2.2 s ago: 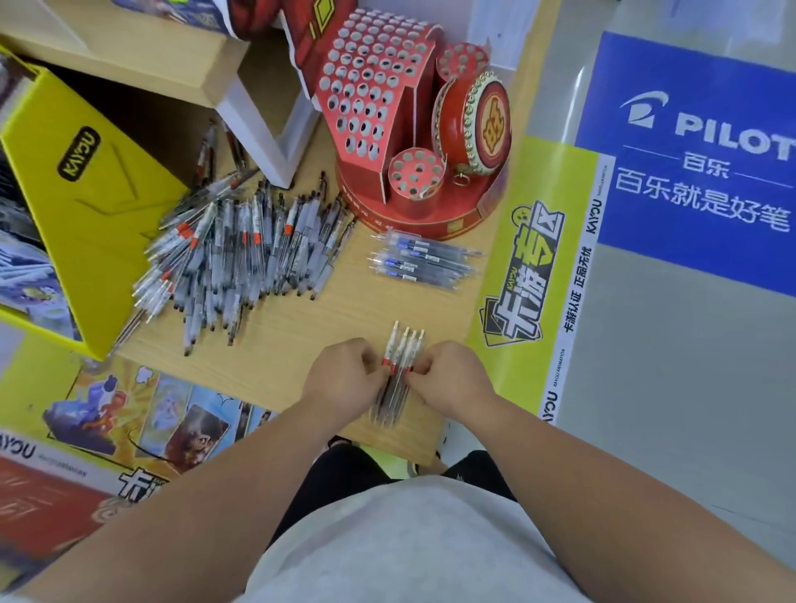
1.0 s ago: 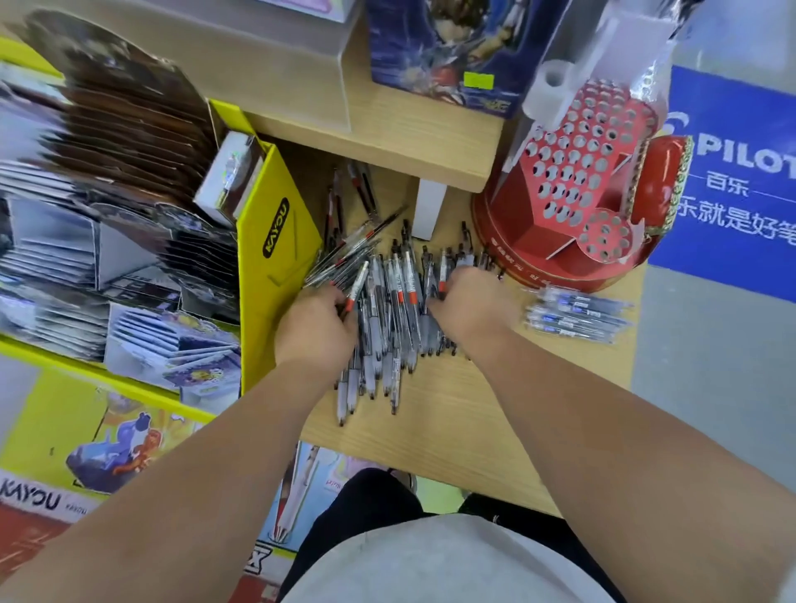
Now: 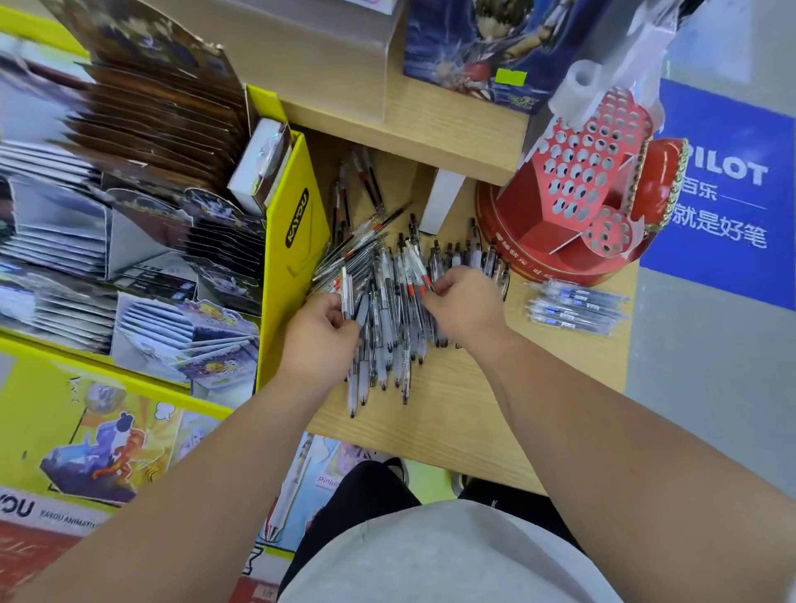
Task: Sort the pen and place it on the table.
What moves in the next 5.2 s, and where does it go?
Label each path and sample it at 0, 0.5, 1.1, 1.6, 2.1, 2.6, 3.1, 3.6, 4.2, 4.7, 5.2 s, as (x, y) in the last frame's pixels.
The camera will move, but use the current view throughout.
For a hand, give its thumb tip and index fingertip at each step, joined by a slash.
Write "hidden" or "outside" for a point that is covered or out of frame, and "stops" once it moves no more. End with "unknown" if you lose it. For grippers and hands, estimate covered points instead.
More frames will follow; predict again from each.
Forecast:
bunch of clear pens with red labels: (571, 437) (571, 437) (571, 437) (571, 437) (571, 437) (571, 437) (581, 426) (582, 425) (579, 413) stops
few clear pens with red labels: (424, 281) (420, 271) (413, 284) (420, 285) (580, 373) (587, 420) (592, 414) hidden hidden hidden hidden
few clear pens with red labels: (345, 298) (337, 290) (347, 299) (348, 297) (488, 348) (528, 392) (550, 409) hidden hidden hidden hidden
left hand: (346, 322)/(339, 291) (333, 306)/(331, 309) (335, 313)/(332, 317) (348, 300)/(340, 319) (482, 354)/(484, 368) (524, 399)/(526, 403) (558, 403)/(538, 391) (573, 407)/(544, 390) (490, 393)/(453, 374) (328, 366)/(309, 341) (336, 353)/(324, 356)
right hand: (427, 290)/(435, 297) (418, 286)/(437, 308) (399, 292)/(425, 306) (415, 295)/(443, 306) (570, 380)/(586, 407) (577, 425)/(603, 446) (590, 424)/(598, 420) (594, 418)/(597, 414) (580, 385)/(580, 383) (445, 373)/(450, 371) (417, 371)/(424, 372)

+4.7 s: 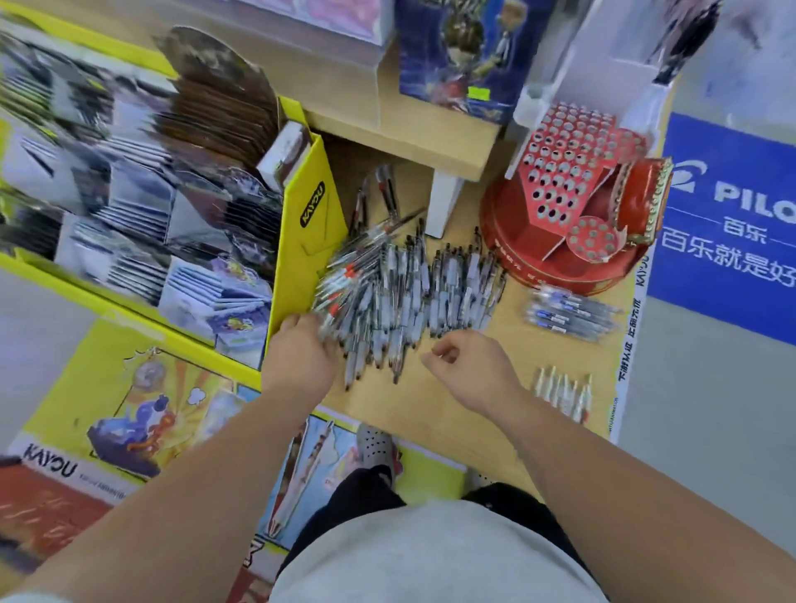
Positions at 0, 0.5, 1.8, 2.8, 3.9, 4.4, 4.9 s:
handful of clear pens: hidden (339, 312) (298, 356) (308, 351) (315, 337) (320, 340) (304, 377)
clear pen with red label: hidden hidden hidden (342, 272) (352, 281) (337, 357) hidden
left hand: (326, 334)/(315, 314) (336, 328)/(326, 330) (290, 372)/(293, 356) (307, 365)/(313, 373) (317, 357)/(327, 352) (334, 335)/(334, 350) (312, 357)/(311, 371)
right hand: (424, 349)/(431, 351) (402, 347)/(409, 351) (332, 356)/(331, 358) (361, 280)/(358, 275) (352, 295)/(355, 291) (342, 335)/(345, 339) (342, 292)/(333, 276)

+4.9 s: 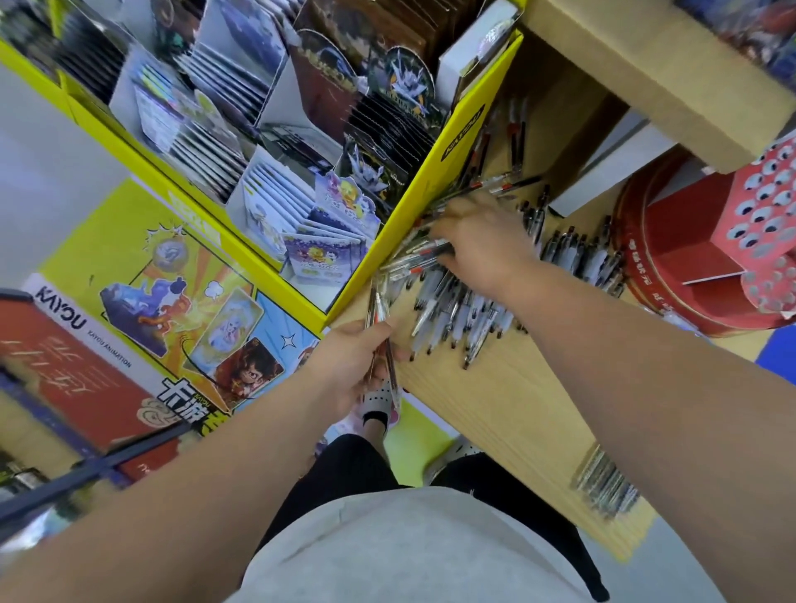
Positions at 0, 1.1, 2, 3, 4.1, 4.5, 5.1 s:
bunch of clear pens with red labels: (607, 482) (607, 482) (607, 482) (607, 482) (607, 482) (607, 482) (700, 511)
handful of clear pens: (381, 342) (434, 323) (413, 309) (416, 314) (551, 406) (584, 407) (607, 432)
clear pen with red label: (420, 257) (453, 328) hidden hidden hidden hidden hidden
pair of clear pens: hidden hidden (513, 255) (507, 277) (668, 448) (671, 478) (666, 469)
left hand: (394, 321)/(391, 338) (452, 321)/(464, 327) (421, 307)/(425, 309) (424, 312)/(429, 313) (564, 404)/(557, 399) (586, 421)/(563, 397) (601, 438)/(588, 420)
right hand: (442, 253)/(434, 229) (454, 303)/(457, 311) (503, 269)/(505, 265) (511, 306)/(522, 319) (647, 461)/(666, 473) (653, 495)/(664, 506) (641, 473)/(653, 486)

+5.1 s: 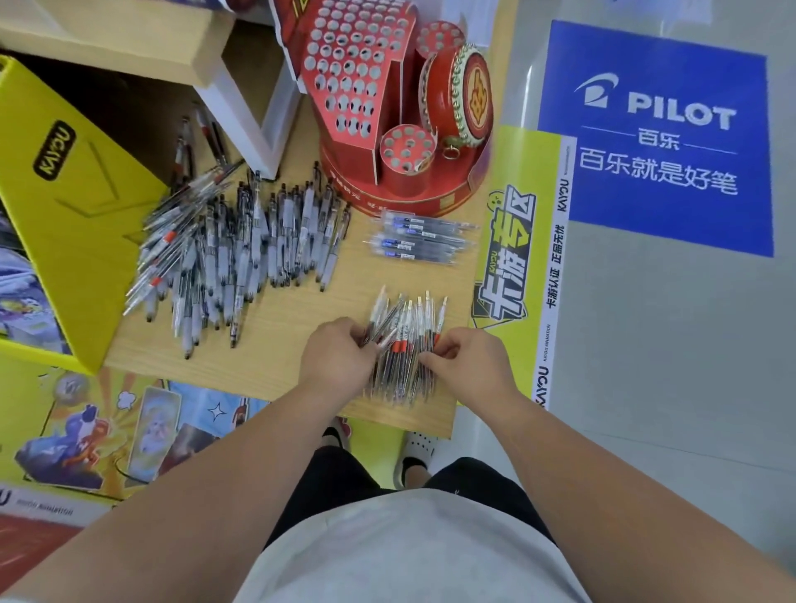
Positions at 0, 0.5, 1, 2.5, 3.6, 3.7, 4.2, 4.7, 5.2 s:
bunch of clear pens with red labels: (408, 353) (403, 350) (402, 347) (409, 351) (390, 365) stops
bundle of clear red-label pens: hidden hidden hidden hidden hidden hidden hidden (134, 288) (149, 330)
left hand: (374, 340)/(365, 332) (387, 368)/(359, 306) (384, 322)/(361, 318) (373, 324)/(350, 305) (159, 295)/(161, 263) (162, 289)/(161, 259) (169, 278)/(162, 286) (131, 285)/(130, 306) (147, 326)/(160, 323)
right hand: (419, 353)/(433, 357) (414, 350)/(435, 343) (414, 350)/(433, 349) (442, 326)/(457, 321) (228, 263)/(255, 253) (235, 265)/(260, 254) (244, 277)/(261, 272) (193, 235)/(208, 224) (178, 230)/(179, 214)

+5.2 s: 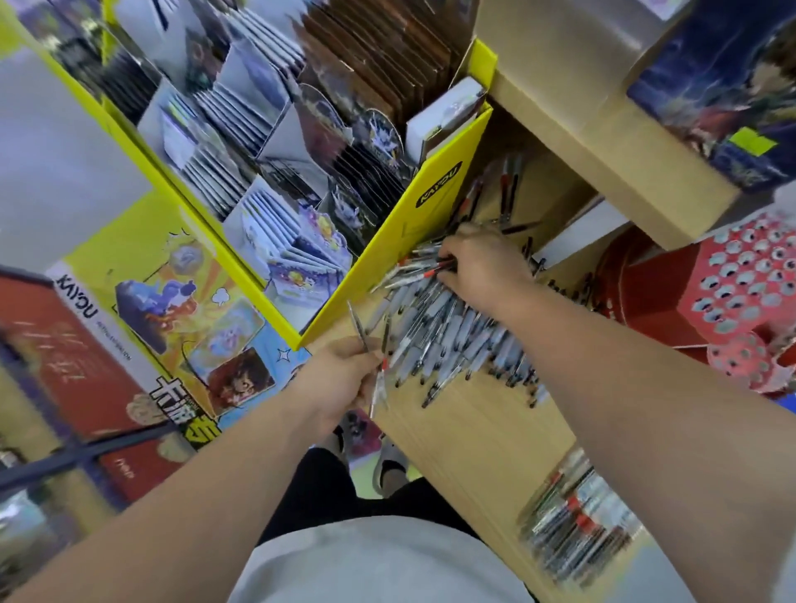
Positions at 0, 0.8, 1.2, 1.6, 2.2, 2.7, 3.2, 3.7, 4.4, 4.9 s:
bundle of clear red-label pens: (374, 358) (382, 352) (403, 348) (395, 360) (336, 389) (338, 391) (339, 390) (338, 389) (339, 390) (407, 365)
pair of clear pens: (420, 271) (427, 277) (429, 302) (400, 344) hidden hidden hidden hidden hidden hidden
clear pen with red label: hidden hidden (400, 264) (400, 264) (400, 264) (399, 266) (390, 278) (388, 278) (377, 308) (422, 330)
left hand: (376, 355)/(386, 356) (387, 331)/(396, 336) (412, 309)/(421, 324) (408, 327)/(414, 325) (344, 360)/(351, 364) (347, 360)/(347, 365) (349, 362)/(352, 365) (348, 361)/(351, 364) (347, 364)/(351, 367) (416, 328)/(422, 338)
right hand: (440, 271)/(444, 252) (446, 278)/(458, 278) (440, 322)/(451, 338) (404, 365)/(422, 383) (407, 282)/(391, 284) (408, 276)/(396, 276) (413, 267)/(405, 260) (402, 265)/(398, 258) (394, 270)/(393, 280) (455, 372)/(463, 367)

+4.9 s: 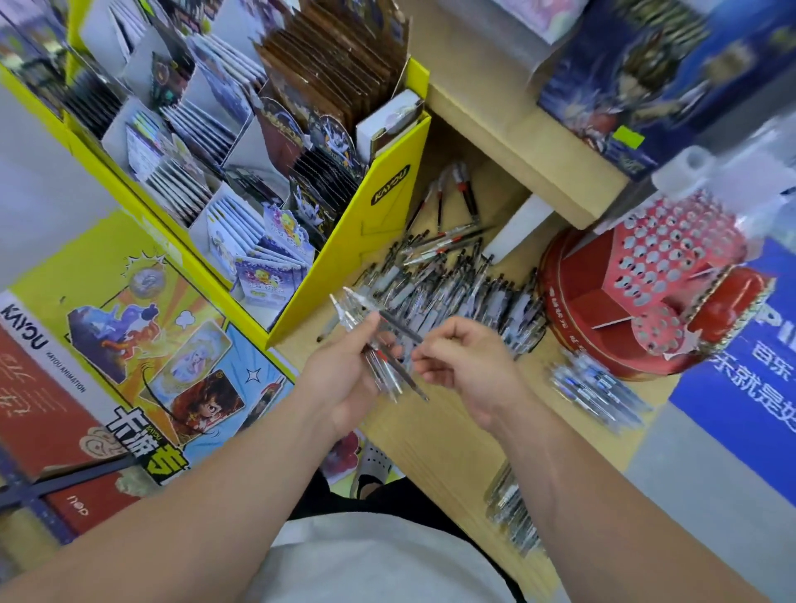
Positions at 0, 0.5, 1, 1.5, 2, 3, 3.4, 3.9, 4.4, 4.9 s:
bundle of clear red-label pens: (374, 351) (384, 331) (365, 323) (365, 323) (369, 322) (369, 317) (356, 323) (350, 331) (376, 322) (382, 318)
few clear pens with red labels: (442, 245) (442, 245) (428, 254) (421, 252) (451, 264) hidden hidden hidden hidden hidden
clear pen with red label: hidden hidden (467, 184) (467, 184) (467, 184) (467, 184) (467, 184) (442, 204) (415, 309) (400, 320)
left hand: (382, 315)/(388, 325) (401, 311)/(399, 314) (381, 306)/(381, 305) (380, 309)/(380, 307) (387, 309)/(389, 308) (386, 304)/(385, 296) (373, 310)/(375, 303) (368, 319)/(370, 310) (394, 314)/(402, 305) (403, 305)/(403, 298)
right hand: (418, 353)/(425, 347) (437, 277)/(434, 274) (421, 262)/(423, 244) (415, 254)/(415, 248) (451, 234)/(443, 244) (451, 248)/(449, 244) (443, 247)/(447, 249) (438, 236)/(431, 231) (406, 313)/(418, 291) (421, 290)/(418, 292)

